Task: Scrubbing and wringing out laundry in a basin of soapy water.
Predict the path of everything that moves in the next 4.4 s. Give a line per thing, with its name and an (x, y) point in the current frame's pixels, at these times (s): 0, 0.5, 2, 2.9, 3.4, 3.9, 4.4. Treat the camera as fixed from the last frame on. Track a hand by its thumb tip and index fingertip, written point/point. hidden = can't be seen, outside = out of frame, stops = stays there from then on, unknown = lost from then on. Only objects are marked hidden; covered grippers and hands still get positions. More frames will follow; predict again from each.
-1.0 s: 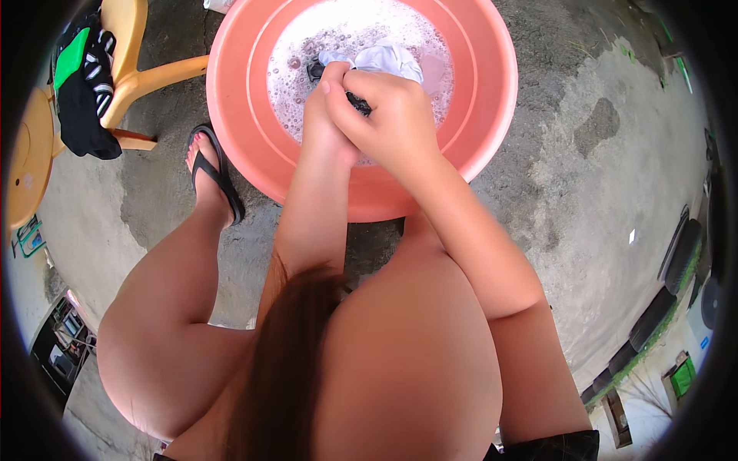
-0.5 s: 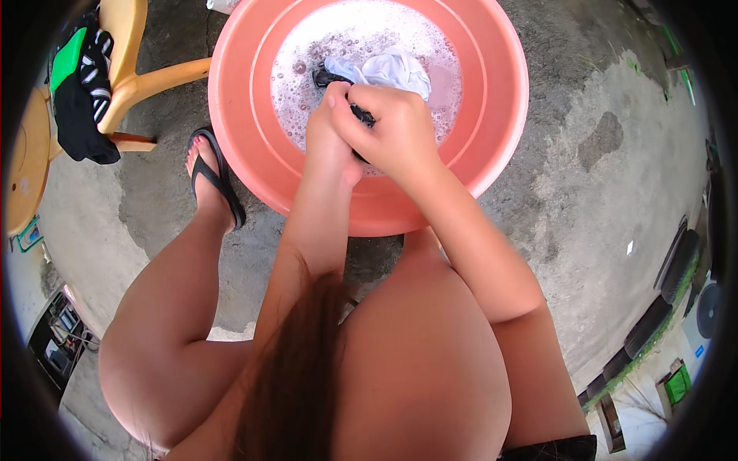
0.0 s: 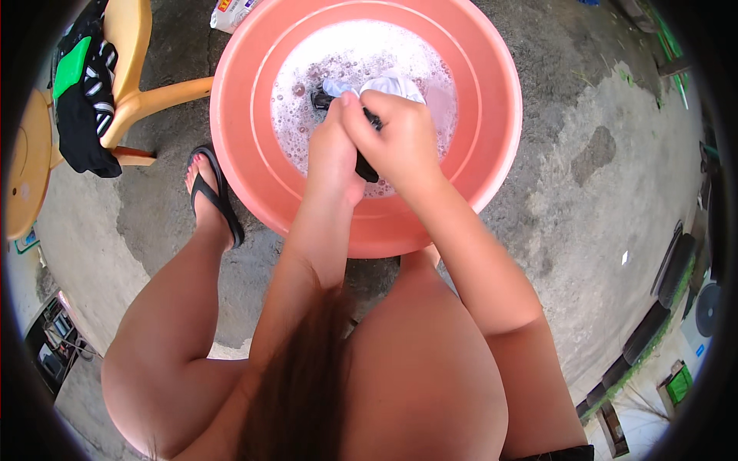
black garment: (369, 129) (386, 134) (348, 146) (417, 122) (389, 97) (397, 89) (406, 72)
left hand: (342, 102)/(361, 107) (361, 97)/(380, 104) (304, 110)/(324, 116) (378, 83)/(397, 104) (372, 129)/(360, 104) (325, 123)/(319, 111) (352, 127)/(333, 92)
right hand: (345, 102)/(366, 124) (373, 81)/(386, 107) (310, 128)/(336, 146) (423, 60)/(422, 89) (378, 125)/(382, 88) (400, 107)/(388, 85) (401, 98)/(399, 76)

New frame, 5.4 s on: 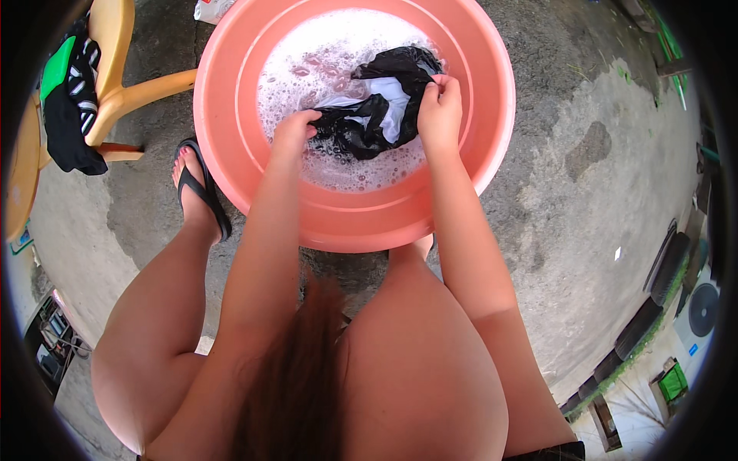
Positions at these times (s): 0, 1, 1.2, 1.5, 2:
pale lavender garment with black trim: (367, 118) (329, 112) (343, 124) (349, 120) (316, 410)
left hand: (314, 112)/(313, 118) (293, 111)/(286, 123) (318, 165)/(306, 168) (342, 176)/(331, 167) (254, 109)/(247, 105)
right hand: (432, 85)/(434, 82) (374, 127)/(370, 120) (368, 180)/(370, 171) (372, 180)/(376, 159) (505, 134)/(483, 88)

